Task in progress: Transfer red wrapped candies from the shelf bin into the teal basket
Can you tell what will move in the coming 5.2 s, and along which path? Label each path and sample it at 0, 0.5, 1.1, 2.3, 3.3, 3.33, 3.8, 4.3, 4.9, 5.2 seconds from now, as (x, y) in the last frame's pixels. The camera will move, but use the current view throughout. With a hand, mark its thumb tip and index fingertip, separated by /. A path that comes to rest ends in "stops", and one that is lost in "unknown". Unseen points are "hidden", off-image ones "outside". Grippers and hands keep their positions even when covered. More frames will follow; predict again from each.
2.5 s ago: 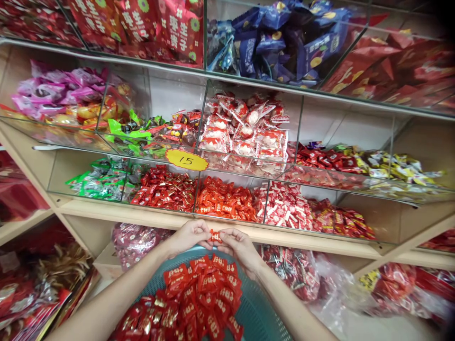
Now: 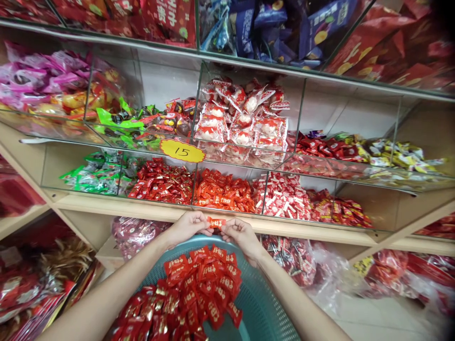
red wrapped candy: hidden hidden hidden hidden (230, 194) (230, 194) (233, 189) (197, 258) hidden hidden
left hand: (214, 224)/(208, 225) (215, 224)/(209, 226) (212, 218)/(211, 228) (214, 240)/(206, 244) (214, 237)/(203, 243) (215, 238)/(203, 243) (215, 238)/(203, 245) (211, 246)/(204, 246) (216, 238)/(202, 244) (215, 238)/(203, 245)
right hand: (222, 227)/(225, 229) (222, 225)/(224, 228) (221, 233)/(216, 224) (192, 265)/(195, 253) (230, 198)/(230, 193) (231, 198)/(230, 192) (234, 189)/(229, 181) (203, 251)/(189, 251) (186, 266)/(184, 270) (194, 280)/(195, 266)

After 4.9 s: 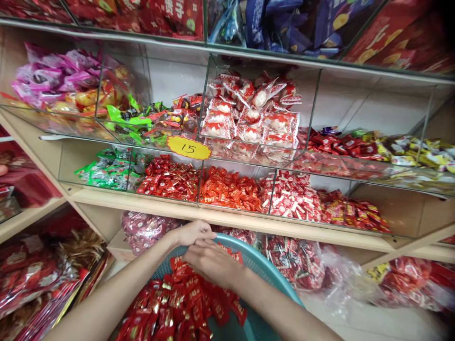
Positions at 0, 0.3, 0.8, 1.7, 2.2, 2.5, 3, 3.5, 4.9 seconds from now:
red wrapped candy: hidden hidden hidden hidden hidden (218, 197) (223, 196) (235, 246) hidden
right hand: (191, 262)/(188, 265) (198, 275)/(200, 261) (209, 227)/(209, 225) (213, 198)/(215, 201) (214, 197)/(214, 198) (212, 198)/(214, 199) (220, 196)/(219, 194) (233, 257)/(247, 257) (221, 317)/(219, 313)

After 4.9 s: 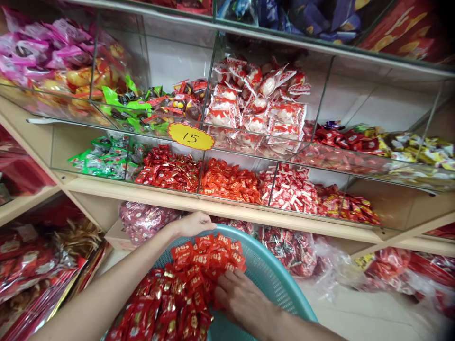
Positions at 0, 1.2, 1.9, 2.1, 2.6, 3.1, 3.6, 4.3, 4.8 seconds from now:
teal plastic basket: (210, 289) (214, 284) (217, 275) (218, 274) (217, 270) (216, 273) (216, 272) (215, 272) (217, 268)
red wrapped candy: hidden hidden (242, 179) (242, 179) (250, 183) (232, 217) (228, 220) (226, 216) (234, 219)
left hand: (218, 226)/(207, 232) (219, 225)/(206, 232) (218, 226)/(206, 231) (218, 225)/(206, 231) (218, 223)/(206, 231) (215, 223)/(216, 227) (228, 230)/(227, 223) (224, 223)/(223, 222) (235, 226)/(233, 226)
right hand: (220, 301)/(218, 298) (220, 324)/(219, 301) (241, 180)/(243, 182) (243, 181)/(243, 182) (251, 184)/(249, 189) (242, 212)/(241, 221) (240, 215)/(237, 222) (236, 220)/(230, 224) (242, 214)/(237, 224)

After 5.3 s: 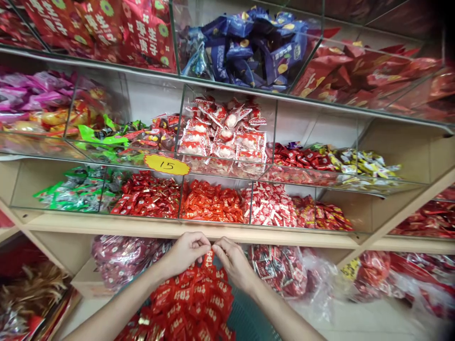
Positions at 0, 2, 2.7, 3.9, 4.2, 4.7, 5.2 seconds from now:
teal plastic basket: (198, 303) (199, 318) (203, 304) (203, 301) (200, 304) (197, 310) (197, 314)
red wrapped candy: hidden hidden (231, 213) (216, 224) (210, 243) (207, 258) (208, 256)
left hand: (211, 247)/(209, 252) (207, 251)/(196, 259) (205, 251)/(196, 259) (203, 251)/(205, 250) (196, 252)/(202, 245) (203, 253)/(202, 256) (203, 250)/(199, 254)
right hand: (215, 247)/(214, 256) outside/(208, 325) (232, 220)/(231, 221) (224, 223)/(225, 230) (218, 242)/(217, 248) (213, 251)/(214, 258) (213, 251)/(213, 253)

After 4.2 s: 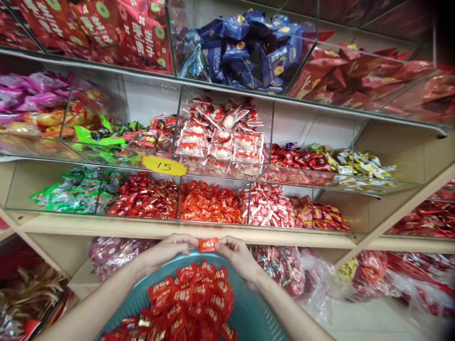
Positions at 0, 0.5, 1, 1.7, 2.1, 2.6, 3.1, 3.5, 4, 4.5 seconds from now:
teal plastic basket: (198, 305) (194, 311) (194, 316) (192, 335) (197, 325) (194, 303) (188, 319) (188, 314) (183, 309) (184, 317)
red wrapped candy: (208, 244) (205, 259) (205, 257) hidden hidden hidden hidden hidden hidden hidden
left hand: (193, 253)/(200, 246) (201, 254)/(200, 257) (200, 251)/(197, 256) (201, 255)/(202, 258) (197, 258)/(197, 261) (123, 279)/(144, 268) (109, 292)/(131, 272) (130, 290)/(142, 260) (158, 257)/(157, 262) (165, 255)/(166, 258)
right hand: (216, 243)/(215, 249) (211, 252)/(212, 259) (211, 252)/(211, 254) (218, 323)/(218, 310) (210, 333)/(212, 316) unknown

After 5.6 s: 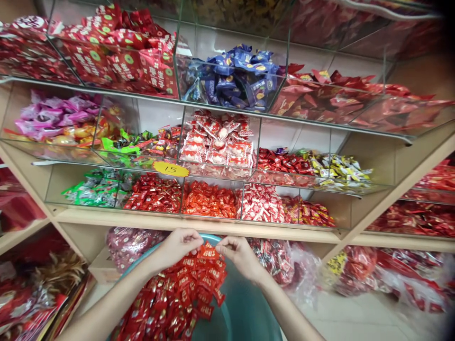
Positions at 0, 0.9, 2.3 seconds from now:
teal plastic basket: (196, 294) (185, 287) (193, 280)
left hand: (206, 242)/(202, 249) (205, 250)/(202, 257) (172, 246)/(174, 239)
right hand: (217, 246)/(217, 252) (216, 279)/(215, 265) (223, 215)/(224, 216)

